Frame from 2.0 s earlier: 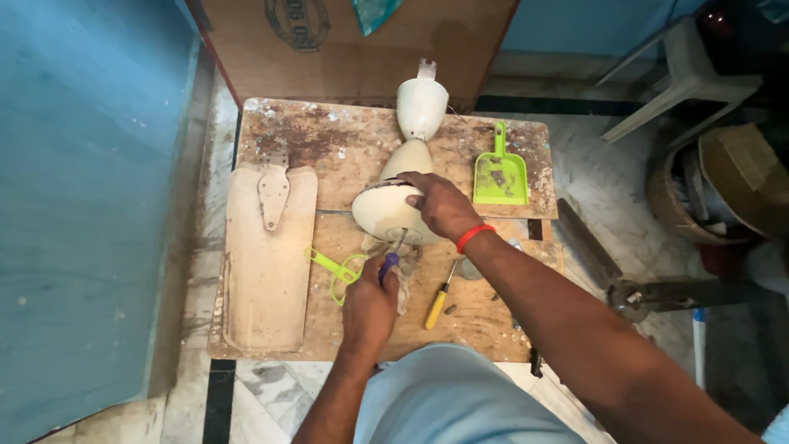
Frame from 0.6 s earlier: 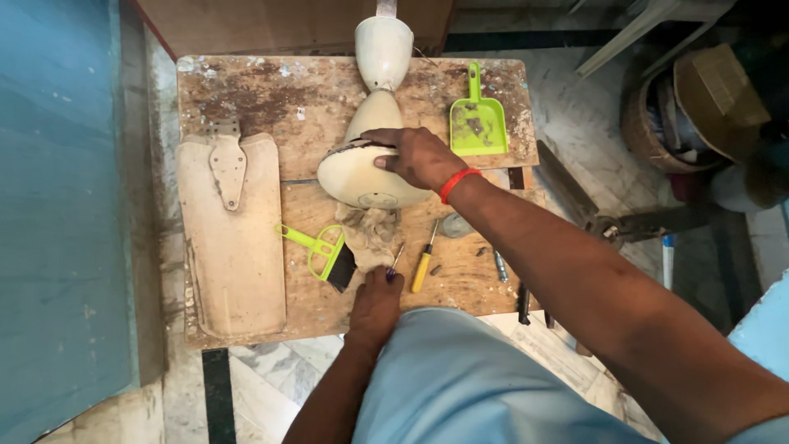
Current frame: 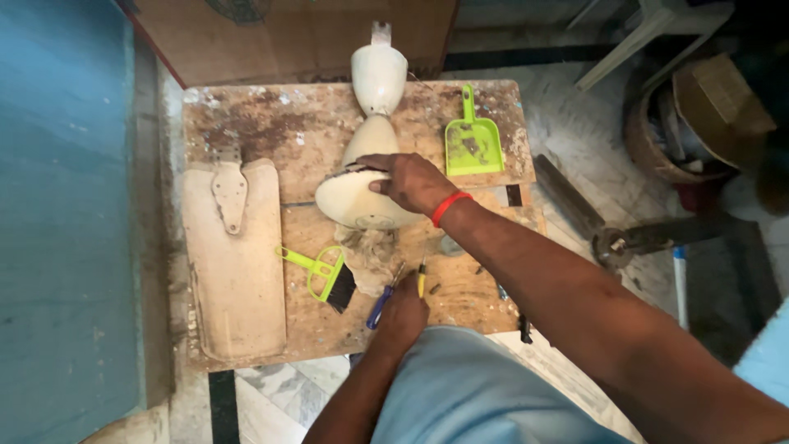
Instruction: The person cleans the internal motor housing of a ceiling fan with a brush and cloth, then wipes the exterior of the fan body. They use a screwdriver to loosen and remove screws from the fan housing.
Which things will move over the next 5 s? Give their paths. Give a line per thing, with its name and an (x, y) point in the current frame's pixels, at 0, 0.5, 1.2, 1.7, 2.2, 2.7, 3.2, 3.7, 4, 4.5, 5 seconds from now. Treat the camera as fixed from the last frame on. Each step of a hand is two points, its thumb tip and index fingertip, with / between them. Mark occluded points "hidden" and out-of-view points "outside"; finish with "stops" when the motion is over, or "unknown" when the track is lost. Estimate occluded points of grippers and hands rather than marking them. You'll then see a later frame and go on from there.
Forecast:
yellow-handled screwdriver: (422, 280) (359, 259) hidden hidden hidden (410, 276) (415, 280) stops
clear blue tester screwdriver: (502, 291) (502, 291) (502, 291) (502, 291) (502, 291) (502, 291) (502, 272) (489, 277) (397, 291) hidden hidden
left hand: (417, 294)/(414, 271) (363, 276)/(348, 253) (355, 237)/(357, 234) (368, 203)/(363, 212) (358, 207)/(359, 210) (411, 301)/(413, 279) (519, 298)/(522, 289) (481, 306)/(483, 296) (380, 307)/(378, 287) (354, 233)/(360, 219) (359, 229)/(363, 218)

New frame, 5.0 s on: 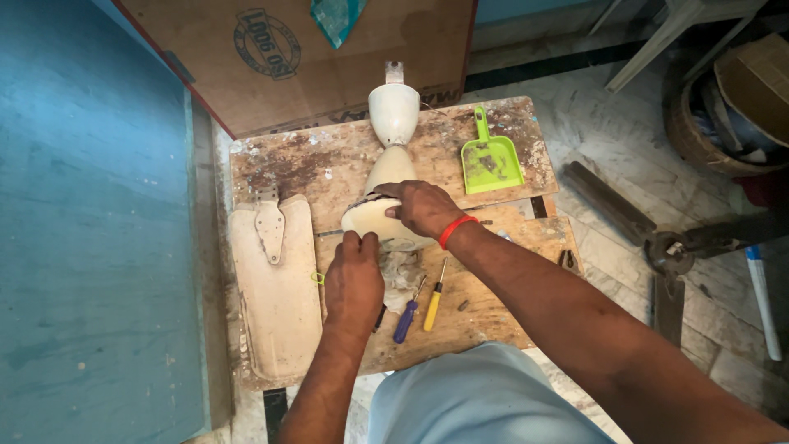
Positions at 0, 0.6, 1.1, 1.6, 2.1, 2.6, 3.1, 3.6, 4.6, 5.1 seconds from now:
left hand: (369, 257)/(372, 247) (376, 248)/(379, 240) (377, 240)/(381, 232) (383, 233)/(384, 228) (377, 249)/(380, 244) (376, 266)/(379, 251) (376, 245)/(375, 241) (379, 241)/(379, 236) stops

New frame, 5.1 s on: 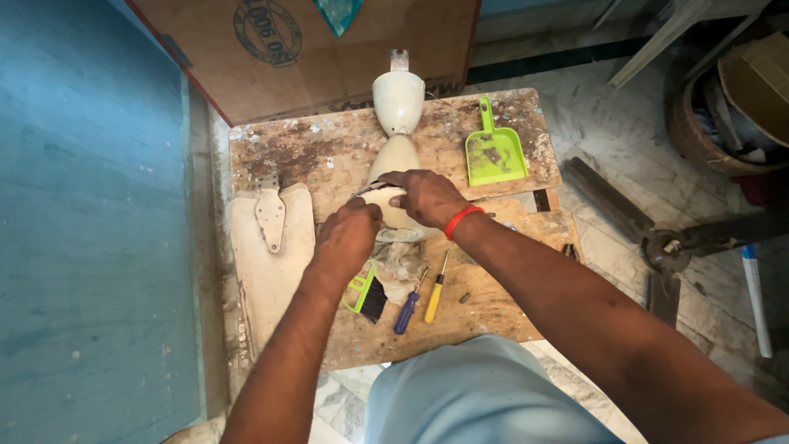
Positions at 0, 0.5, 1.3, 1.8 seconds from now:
left hand: (380, 225)/(380, 221) (380, 255)/(381, 239) (375, 246)/(377, 243) (380, 227)/(384, 224)

